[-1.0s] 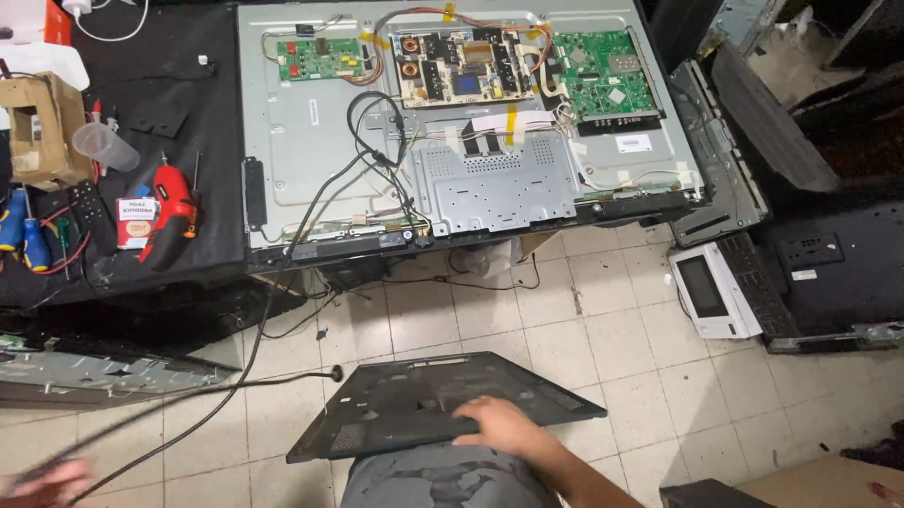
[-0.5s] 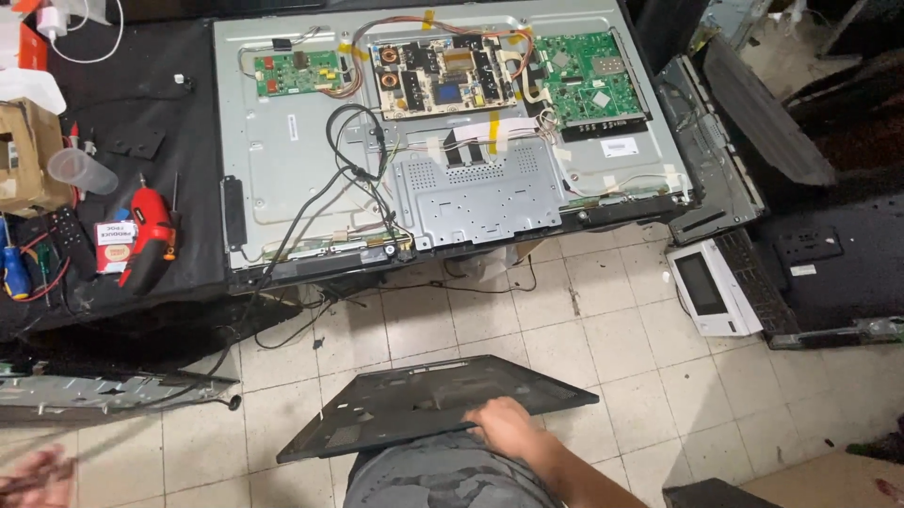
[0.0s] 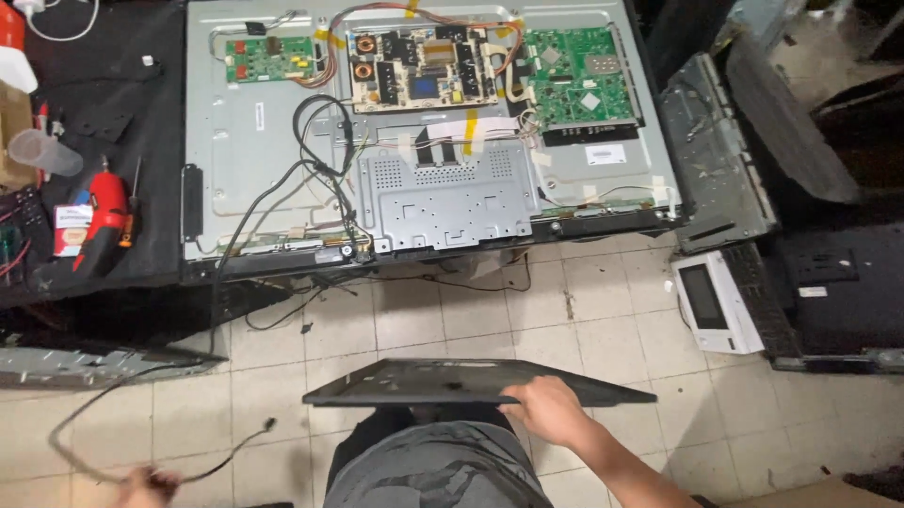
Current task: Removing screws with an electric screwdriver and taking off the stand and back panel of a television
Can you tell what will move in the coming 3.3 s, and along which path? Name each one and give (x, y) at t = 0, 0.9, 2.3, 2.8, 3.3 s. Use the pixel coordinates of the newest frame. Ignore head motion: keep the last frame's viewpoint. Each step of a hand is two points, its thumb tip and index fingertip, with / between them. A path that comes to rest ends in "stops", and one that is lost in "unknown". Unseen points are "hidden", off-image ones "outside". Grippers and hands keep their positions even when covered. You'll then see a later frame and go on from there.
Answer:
black TV back panel: (466, 385) (454, 440) outside hidden hidden
black power cord: (215, 303) (251, 276) (211, 282) (211, 282) (223, 276)
left hand: (154, 449)/(168, 456) (284, 325)/(294, 321) outside unknown
right hand: (500, 410)/(506, 402) (465, 484)/(479, 484) outside (261, 391)/(252, 379) (299, 348)/(299, 328)

